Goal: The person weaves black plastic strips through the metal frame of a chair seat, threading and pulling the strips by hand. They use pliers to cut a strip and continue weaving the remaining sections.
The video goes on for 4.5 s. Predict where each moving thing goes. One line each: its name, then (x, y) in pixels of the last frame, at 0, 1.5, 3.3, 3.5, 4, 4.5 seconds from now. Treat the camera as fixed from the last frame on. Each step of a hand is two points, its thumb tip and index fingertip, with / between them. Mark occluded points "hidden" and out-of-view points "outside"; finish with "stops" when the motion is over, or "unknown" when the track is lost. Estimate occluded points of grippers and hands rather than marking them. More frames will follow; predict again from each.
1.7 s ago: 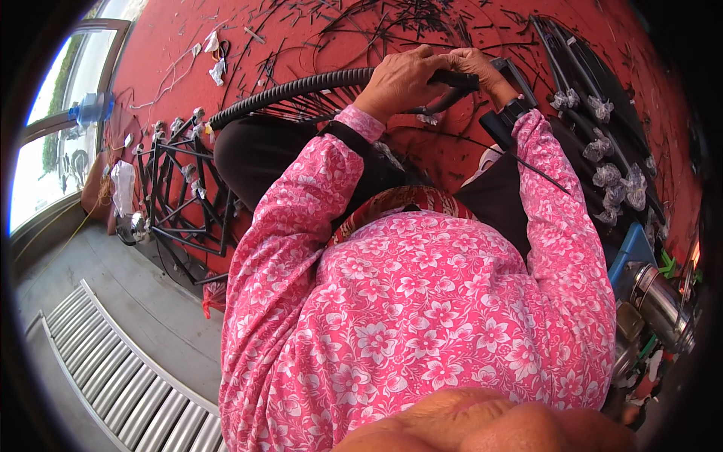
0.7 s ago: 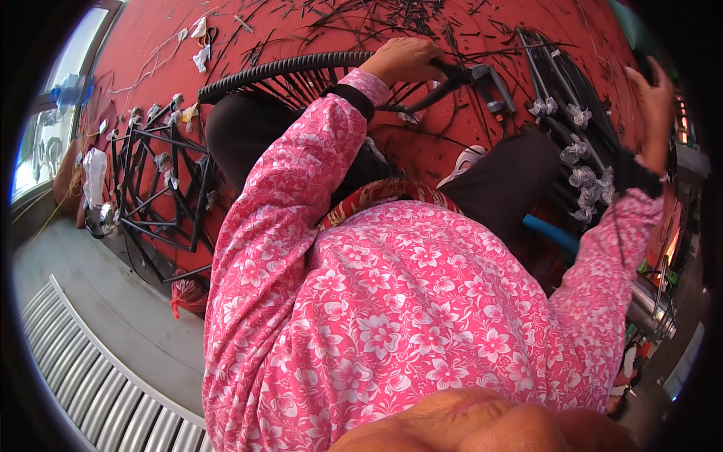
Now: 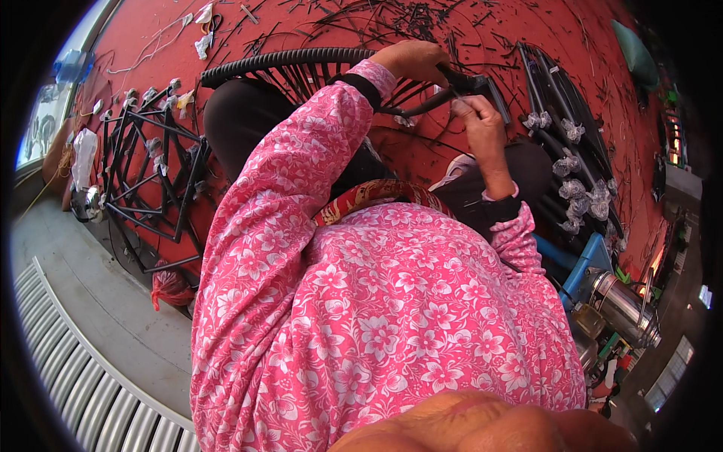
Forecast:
black woven metal chair frame: (322, 73) (334, 75) (336, 65) (347, 72) (302, 65) (282, 56)
long black plastic weaving strip: (454, 97) (459, 63) (563, 40) (499, 66) (424, 35) (413, 43)
left hand: (444, 86)/(444, 72) (446, 64)/(444, 55) (454, 76)/(457, 59) (432, 57)/(439, 40) (367, 35)/(372, 6) outside
right hand: (454, 100)/(455, 103) (439, 66)/(432, 71) (651, 117)/(664, 113) (573, 75)/(578, 65) (398, 22)/(383, 10) (401, 14)/(393, 7)

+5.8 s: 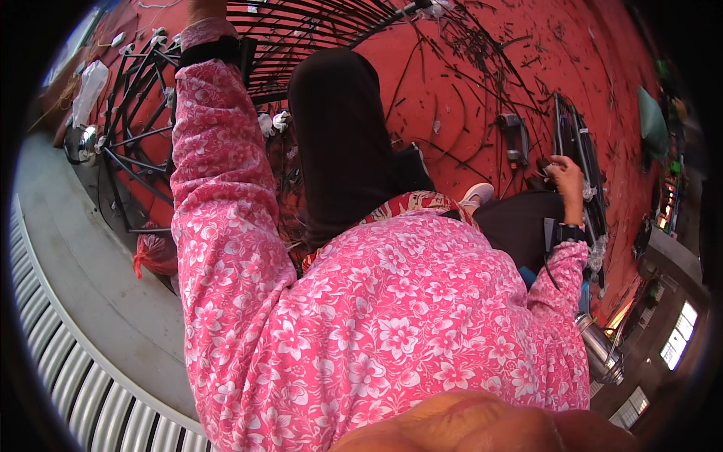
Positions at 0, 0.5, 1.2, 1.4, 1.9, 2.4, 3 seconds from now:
black woven metal chair frame: (305, 25) (307, 6) (270, 14) (268, 22) (279, 34) (296, 36) (304, 27)
long black plastic weaving strip: (497, 96) (531, 107) (527, 134) (508, 124) (441, 49) (408, 50) (483, 41)
right hand: (548, 168)/(549, 157) (647, 197)/(654, 188) (647, 229)/(649, 224) (557, 155)/(557, 154) (448, 65)/(445, 64) (404, 49)/(406, 49) (549, 119)/(540, 115)

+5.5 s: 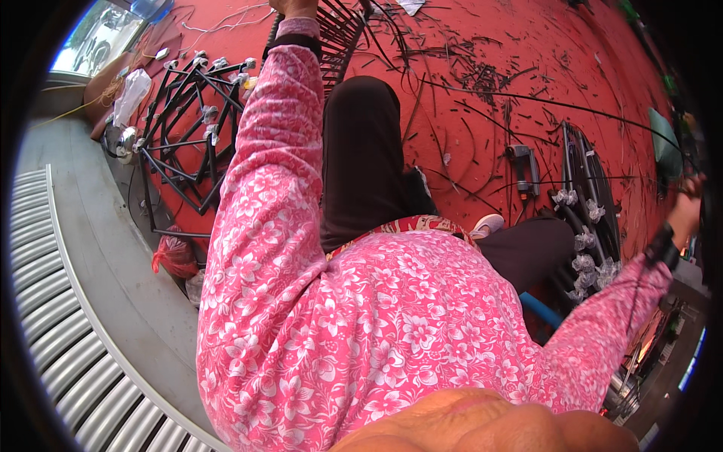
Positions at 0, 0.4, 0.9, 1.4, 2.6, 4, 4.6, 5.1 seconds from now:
black woven metal chair frame: (334, 32) (323, 53) (319, 57) (309, 68) (315, 54) (342, 54) (344, 75) (329, 81)
long black plastic weaving strip: (576, 107) (462, 105) (451, 68) (452, 112) (639, 210) (499, 51) (449, 22) (479, 66)
left hand: outside outside (250, 2)/outside outside outside (367, 3)/outside (415, 49)/(416, 17) (450, 115)/(454, 49)

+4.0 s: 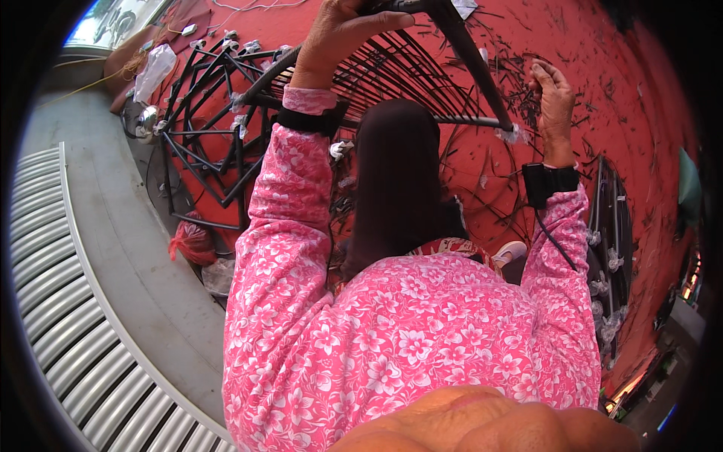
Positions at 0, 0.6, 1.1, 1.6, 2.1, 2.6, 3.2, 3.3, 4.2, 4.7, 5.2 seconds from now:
black woven metal chair frame: (378, 70) (381, 98) (367, 105) (394, 110) (353, 91) (375, 94) (422, 93) (429, 96) (439, 124) (437, 129) (453, 129)
long black plastic weaving strip: (531, 77) (488, 52) (511, 102) (501, 83) (499, 166) (471, 161) (548, 135) (569, 146) (549, 129) (515, 143) (556, 160)
left hand: (409, 21)/(409, 2) (454, 83)/(458, 48) (478, 156)/(493, 94) (457, 112)/(463, 72) (287, 6)/outside outside (531, 93)/(526, 72) (531, 106)/(527, 82) (528, 167)/(530, 144) (517, 180)/(526, 164) (510, 132)/(513, 111)
right hand: (536, 66)/(533, 63) (489, 53)/(475, 49) (495, 100)/(488, 96) (501, 86)/(492, 82) (504, 147)/(497, 146) (482, 141)/(475, 136) (570, 138)/(561, 141) (587, 139)/(579, 142) (563, 103)/(560, 109) (520, 139)/(514, 145) (589, 179)/(590, 176)

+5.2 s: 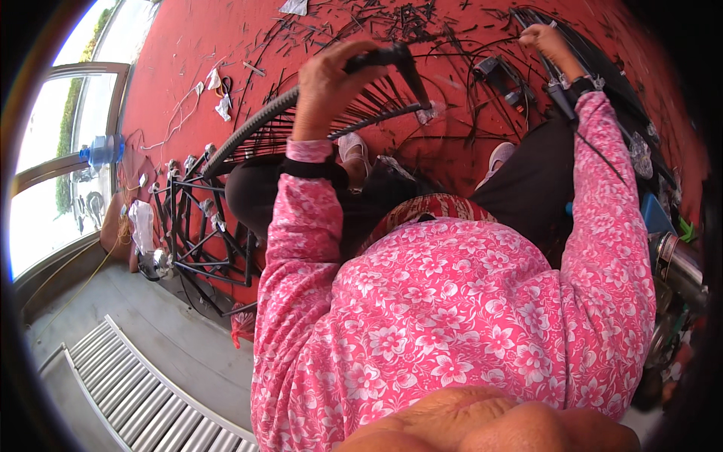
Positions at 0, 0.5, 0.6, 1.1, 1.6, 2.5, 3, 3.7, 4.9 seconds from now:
black woven metal chair frame: (337, 113) (297, 113) (303, 115) (323, 112) (336, 106) (318, 113) (316, 117) (279, 100) (245, 111)
long black plastic weaving strip: (480, 47) (461, 56) (432, 61) (416, 84) (412, 99) (414, 37) (422, 45) (453, 72) outside
left hand: (385, 70)/(373, 49) (324, 65)/(313, 46) (339, 64)/(332, 41) (384, 66)/(385, 44) (400, 68)/(407, 55) (427, 72)/(404, 59) (423, 74)/(411, 54) (281, 23)/(272, 14) (216, 60)/(213, 52)
right hand: (522, 40)/(522, 36) outside (468, 49)/(453, 39) (414, 80)/(418, 76) (416, 98)/(416, 81) (405, 27)/(414, 29) (416, 40)/(418, 50) (528, 82)/(526, 80) unknown

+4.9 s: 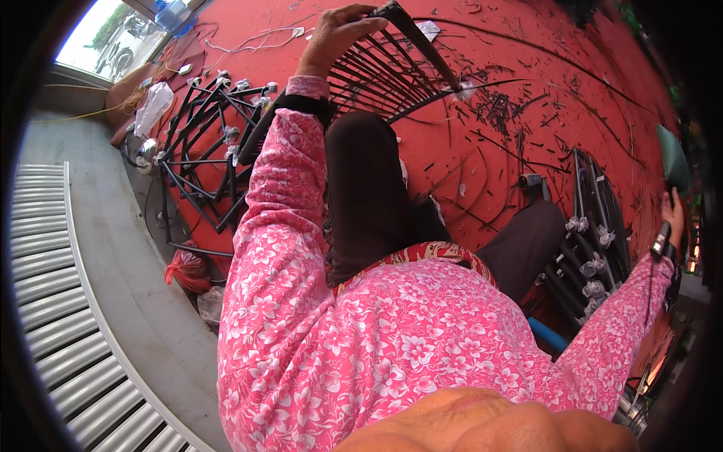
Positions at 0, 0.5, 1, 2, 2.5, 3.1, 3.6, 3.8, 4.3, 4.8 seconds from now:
black woven metal chair frame: (361, 79) (387, 95) (403, 108) (421, 115) (426, 121) (421, 124) (409, 128) stops
long black plastic weaving strip: (554, 54) (452, 114) (467, 115) (465, 164) (480, 145) (509, 103) (510, 121) (514, 129) (517, 143) (511, 141)
left hand: (382, 21)/(380, 14) (455, 62)/(443, 57) (477, 87)/(471, 76) (498, 103)/(492, 92) (501, 114)/(492, 101) (502, 129)/(495, 109) (506, 154)/(493, 132) (505, 158)/(492, 132) (497, 164)/(509, 134) (494, 150)/(496, 136)
right hand: (670, 194)/(668, 186) (468, 99)/(464, 92) (463, 115)/(479, 95) (488, 119)/(490, 112) (493, 131)/(492, 131) (511, 88)/(515, 91) (515, 110)/(514, 125) (518, 113)/(516, 131) (528, 124)/(520, 142) (521, 120)/(514, 137)

